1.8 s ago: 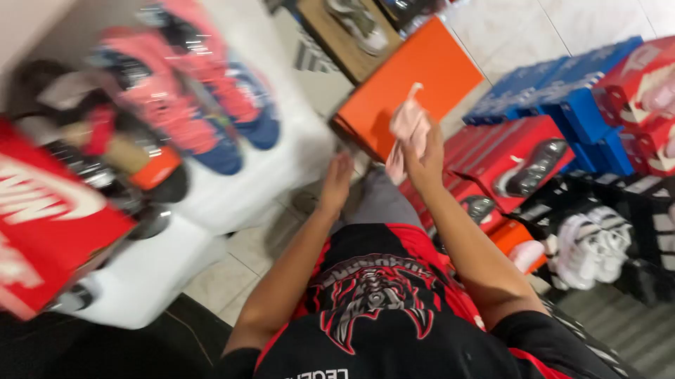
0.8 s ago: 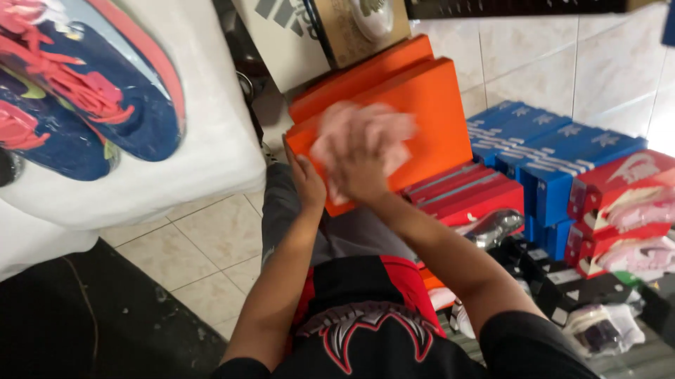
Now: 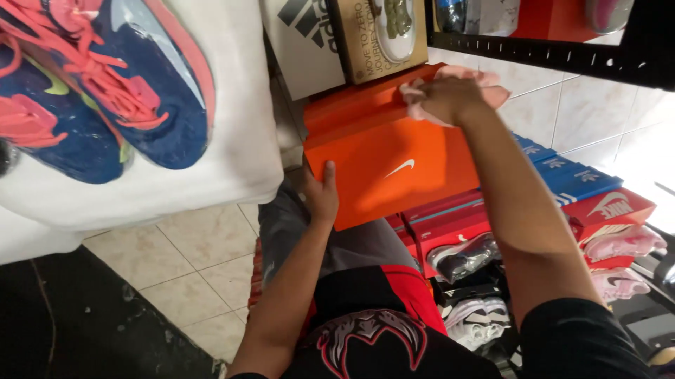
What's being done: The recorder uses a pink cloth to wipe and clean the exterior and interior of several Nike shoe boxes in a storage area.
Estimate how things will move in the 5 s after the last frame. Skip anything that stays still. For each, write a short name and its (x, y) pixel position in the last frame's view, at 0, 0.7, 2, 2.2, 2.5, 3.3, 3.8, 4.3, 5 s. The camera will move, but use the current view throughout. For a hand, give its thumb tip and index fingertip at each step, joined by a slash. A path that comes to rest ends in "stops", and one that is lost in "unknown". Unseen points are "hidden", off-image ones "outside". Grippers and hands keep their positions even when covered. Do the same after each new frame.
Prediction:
pink cloth: (451, 93) (350, 122) (409, 179) (454, 135) (416, 180) (465, 129) (389, 175) (395, 164) (371, 204)
orange Nike shoe box: (399, 166) (395, 157) (405, 159) (400, 158) (408, 157) (405, 165) (412, 158) (407, 169) (412, 171)
left hand: (326, 158)/(311, 150) (324, 158)/(314, 156) (315, 159)/(296, 134) (317, 156)/(296, 132) (322, 152)/(298, 132) (318, 157)/(297, 138) (319, 156)/(300, 137) (319, 159)/(303, 133) (354, 150)/(367, 124)
right hand: (416, 107)/(411, 95) (327, 147)/(320, 134) (390, 186)/(390, 173) (409, 129)/(446, 108) (377, 179)/(407, 155) (471, 116)/(475, 98) (371, 190)/(378, 170) (354, 179)/(374, 161) (363, 200)/(398, 212)

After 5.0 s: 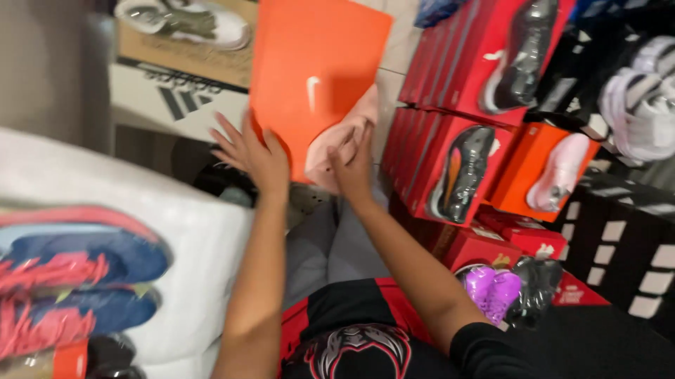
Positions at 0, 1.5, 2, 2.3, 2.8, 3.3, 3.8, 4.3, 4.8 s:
pink cloth: (340, 145) (367, 74) (342, 154) (372, 62) (349, 199) (295, 206) (209, 171) (227, 167) (225, 135)
orange Nike shoe box: (314, 89) (306, 83) (306, 85) (307, 90) (303, 92) (293, 88) (279, 92) (289, 92) (292, 83)
left hand: (270, 133)/(248, 109) (263, 87)/(245, 84) (263, 87)/(245, 85) (264, 88)/(246, 86) (267, 99)/(241, 78) (283, 214)/(281, 203) (219, 182)/(216, 159) (231, 172)/(230, 164) (216, 145)/(227, 139)
right hand: (327, 151)/(370, 122) (369, 75)/(373, 70) (360, 100)/(334, 98) (383, 56)/(377, 47) (360, 190)/(356, 185) (301, 188)/(298, 166) (303, 140)/(279, 85) stops

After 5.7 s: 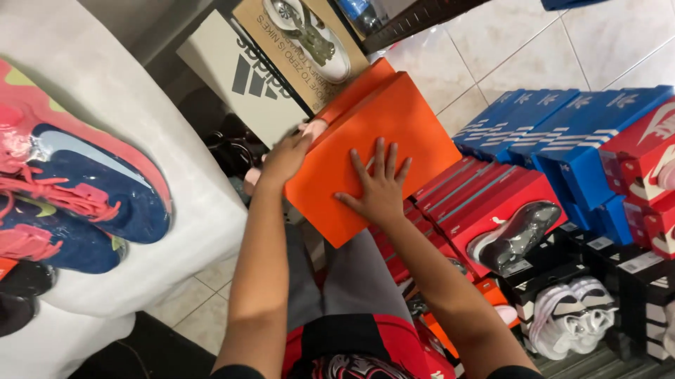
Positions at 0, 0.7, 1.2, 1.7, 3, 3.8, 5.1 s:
pink cloth: (308, 131) (483, 260) (448, 147) (458, 181) (450, 240) (463, 198) (452, 204)
orange Nike shoe box: (373, 158) (407, 198) (409, 204) (406, 206) (404, 195) stops
left hand: (313, 132)/(308, 132) (473, 287)/(488, 252) (441, 181)/(456, 156) (470, 193)/(466, 182) (455, 275)/(467, 257) (473, 232)/(482, 209) (446, 240)/(460, 220)
right hand: (333, 198)/(351, 151) (493, 285)/(496, 250) (475, 270)/(506, 247) (469, 278)/(498, 252) (476, 276)/(492, 251) (474, 281)/(496, 257) (470, 278)/(487, 254)

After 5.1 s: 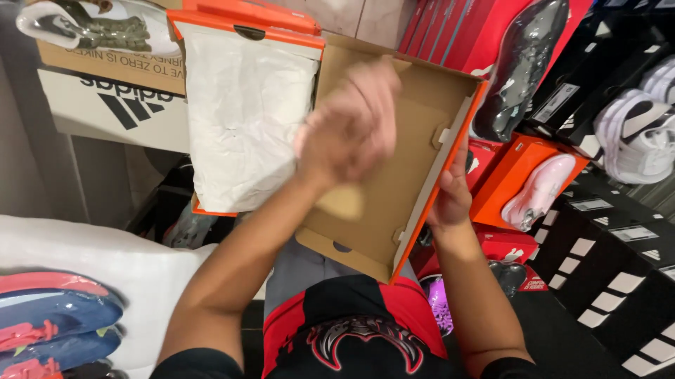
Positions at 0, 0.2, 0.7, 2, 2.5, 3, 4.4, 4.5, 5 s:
pink cloth: (359, 116) (351, 232) (387, 95) (387, 94) (386, 173) (224, 227) (238, 326) (228, 339) outside
orange Nike shoe box: (314, 137) (316, 141) (312, 145) (316, 142) (321, 147) (275, 163) (314, 255) (317, 292) outside
left hand: (377, 162)/(380, 129) (360, 260)/(365, 244) (416, 133)/(413, 105) (428, 146)/(430, 99) (397, 193)/(405, 183) (219, 204)/(222, 219) (223, 294)/(206, 245) (219, 307)/(205, 262) (201, 371)/(201, 326)
right hand: (444, 178)/(463, 133) (443, 183)/(464, 135) (440, 180)/(460, 131) (446, 169)/(464, 118) (456, 171)/(478, 115) (348, 197)/(405, 111) (427, 269)/(443, 219) (439, 329)/(450, 282) outside

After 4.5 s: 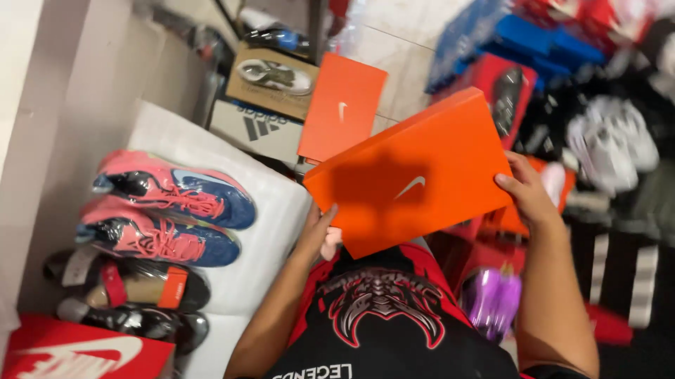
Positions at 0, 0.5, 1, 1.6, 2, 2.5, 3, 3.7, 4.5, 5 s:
pink cloth: (330, 243) (308, 279) (317, 364) outside outside (312, 368) (318, 348) (316, 350) (364, 364) (350, 302)
orange Nike shoe box: (409, 177) (396, 247) (363, 281) (361, 332) (324, 343) (306, 308) (305, 295) (303, 292) (301, 300) (301, 300)
left hand: (338, 197)/(321, 183) (321, 242)/(310, 236) (320, 329)/(314, 318) outside outside (302, 347)/(303, 343) (307, 328)/(293, 335) (303, 329)/(293, 332) (363, 357)/(357, 351) (318, 337)/(313, 338)
right hand: (494, 177)/(494, 152) (473, 321)/(511, 284) (457, 286)/(459, 247) (398, 318)/(383, 291) (350, 331)/(343, 312) (320, 301)/(314, 297) (320, 284)/(320, 283) (315, 279)/(317, 271) (361, 371)/(353, 352) (336, 296)/(334, 290)

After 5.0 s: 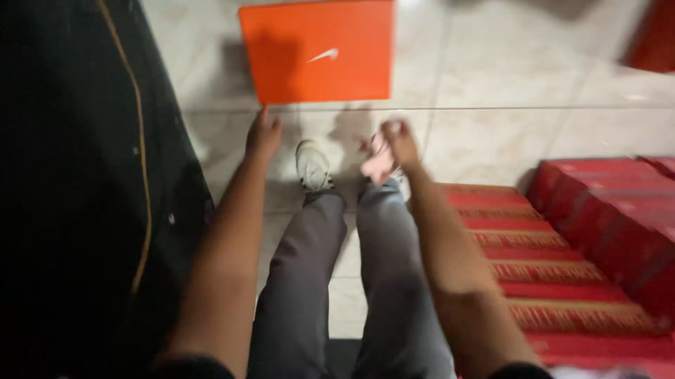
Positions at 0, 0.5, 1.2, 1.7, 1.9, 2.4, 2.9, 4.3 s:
pink cloth: (379, 158) (363, 122) outside outside hidden outside outside outside
orange Nike shoe box: (320, 53) (316, 41) (393, 59) (393, 59) (393, 59) (393, 59) (393, 59) hidden
left hand: (280, 120)/(266, 108) (281, 100)/(251, 70) outside outside unknown
right hand: (383, 129)/(388, 121) (370, 96)/(399, 84) outside unknown

